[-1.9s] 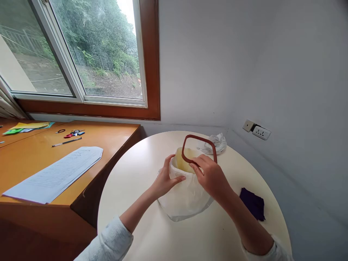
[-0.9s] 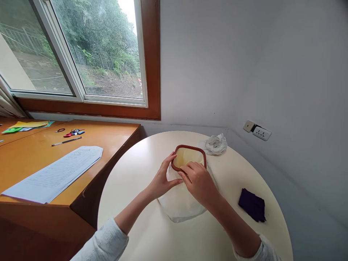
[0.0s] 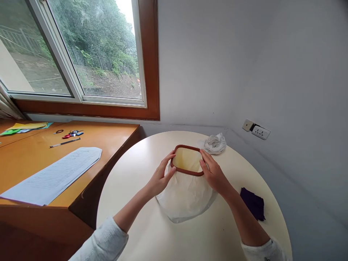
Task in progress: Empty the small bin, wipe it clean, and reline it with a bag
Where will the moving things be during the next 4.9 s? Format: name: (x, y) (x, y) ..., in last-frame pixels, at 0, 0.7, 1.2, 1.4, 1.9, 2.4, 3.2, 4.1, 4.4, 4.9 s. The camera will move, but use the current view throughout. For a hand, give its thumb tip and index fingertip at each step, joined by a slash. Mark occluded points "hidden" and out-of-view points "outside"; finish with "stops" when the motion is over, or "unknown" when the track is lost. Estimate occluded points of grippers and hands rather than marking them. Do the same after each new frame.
brown bin rim ring: (188, 160) (188, 160) (188, 161) (188, 161) (188, 161) (189, 161) (189, 161) (204, 160) (210, 160) (221, 159)
translucent white bin liner bag: (185, 194) (185, 194) (186, 194) (186, 194) (185, 194) (186, 194) (187, 196) (202, 193) (209, 193) (220, 190)
small pale yellow bin: (187, 169) (187, 169) (187, 169) (188, 169) (187, 169) (188, 169) (188, 170) (202, 169) (209, 168) (219, 167)
left hand: (175, 167)/(177, 155) (176, 166)/(178, 155) (177, 169)/(179, 157) (177, 169)/(179, 157) (177, 169)/(178, 158) (177, 170)/(178, 158) (179, 174)/(180, 167) (196, 174)/(196, 167) (204, 174)/(204, 167) (217, 174)/(216, 165)

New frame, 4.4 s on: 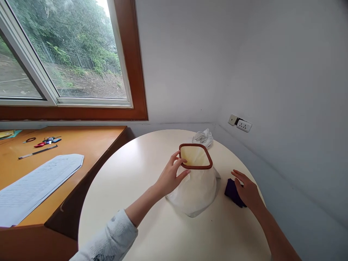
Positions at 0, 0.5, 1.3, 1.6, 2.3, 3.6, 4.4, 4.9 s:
brown bin rim ring: (196, 157) (206, 154) (210, 153) (212, 152) (215, 150) (216, 146) (220, 146) (220, 146)
translucent white bin liner bag: (194, 188) (205, 184) (208, 183) (209, 183) (212, 180) (213, 176) (215, 169) (215, 168)
small pale yellow bin: (195, 165) (205, 162) (209, 161) (211, 160) (214, 158) (216, 155) (219, 154) (219, 154)
dark purple cloth: (234, 194) (238, 191) (234, 193) (234, 194) (233, 196) (237, 207) (241, 201) (240, 200)
left hand: (189, 171)/(189, 164) (202, 169)/(200, 161) (208, 167)/(204, 161) (211, 165)/(205, 160) (216, 165)/(210, 151) (218, 165)/(213, 146) (224, 198)/(221, 194) (226, 194)/(222, 185)
right hand: (236, 179)/(230, 172) (242, 184)/(235, 177) (240, 192)/(233, 187) (240, 195)/(233, 188) (240, 198)/(234, 191) (246, 213)/(239, 202) (243, 204)/(240, 200) (240, 203)/(238, 197)

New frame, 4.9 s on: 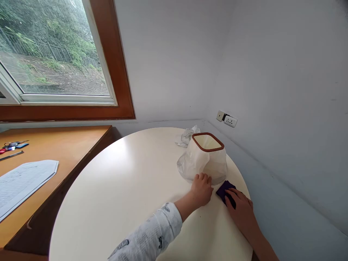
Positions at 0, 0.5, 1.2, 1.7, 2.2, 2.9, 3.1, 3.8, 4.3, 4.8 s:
translucent white bin liner bag: (203, 165) (203, 164) (197, 166) stops
left hand: (214, 189)/(211, 181) (214, 189)/(210, 182) (154, 186)/(156, 188) (134, 191)/(134, 194) (138, 192)/(139, 181) (142, 200)/(145, 182) unknown
right hand: (227, 197)/(225, 191) (227, 195)/(225, 190) (200, 185)/(201, 188) (175, 184)/(176, 187) (168, 187)/(165, 180) unknown

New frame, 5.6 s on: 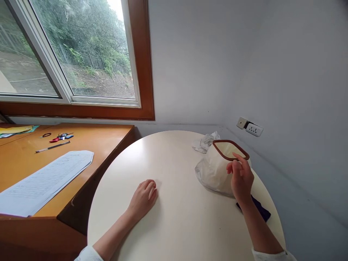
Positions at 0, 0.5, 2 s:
brown bin rim ring: (231, 150) (231, 150) (224, 152)
small pale yellow bin: (228, 158) (228, 158) (221, 160)
right hand: (235, 162)/(232, 154) (248, 165)/(244, 159) (229, 164)/(226, 162)

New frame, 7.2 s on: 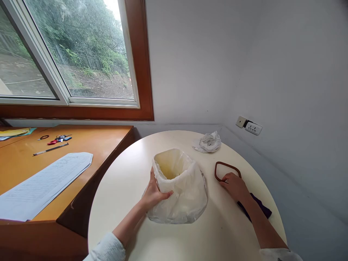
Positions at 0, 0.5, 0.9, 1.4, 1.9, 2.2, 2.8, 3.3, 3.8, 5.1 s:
translucent white bin liner bag: (180, 193) (180, 193) (178, 193) (175, 194) (173, 191) (173, 184) (169, 178) (173, 182) (174, 185) (183, 158)
left hand: (172, 191)/(159, 165) (173, 190)/(160, 164) (167, 194)/(156, 161) (150, 178)/(145, 175) (147, 172)/(144, 177) (142, 162)/(142, 168) (126, 154)/(132, 156) (131, 163)/(138, 165) (152, 176)/(160, 173) (149, 140)/(150, 143)
right hand: (222, 181)/(223, 183) (223, 183)/(223, 184) (217, 172)/(216, 173) (197, 173)/(198, 174) (197, 163)/(200, 167) (200, 152)/(200, 156) (210, 148)/(209, 149) (208, 160)/(204, 160) (193, 176)/(187, 177) (217, 140)/(217, 144)

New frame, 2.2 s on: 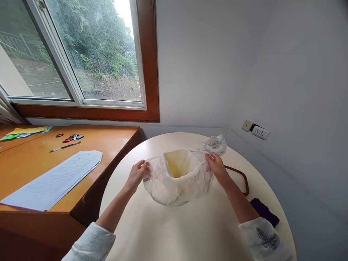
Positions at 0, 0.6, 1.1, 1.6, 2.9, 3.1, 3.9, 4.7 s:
translucent white bin liner bag: (178, 184) (175, 178) (179, 182) (181, 184) (189, 159) (188, 154) (190, 142) (185, 157)
left hand: (150, 161)/(150, 167) (136, 153)/(141, 155) (140, 162)/(147, 163) (159, 175)/(167, 173) (157, 140)/(158, 143) (152, 137)/(151, 142) (136, 130)/(135, 130) (184, 192)/(189, 189)
right hand: (206, 154)/(206, 158) (216, 150)/(215, 151) (214, 162)/(210, 162) (199, 177)/(193, 177) (223, 143)/(222, 147) (229, 140)/(227, 143) (249, 135)/(247, 131) (189, 178)/(190, 168)

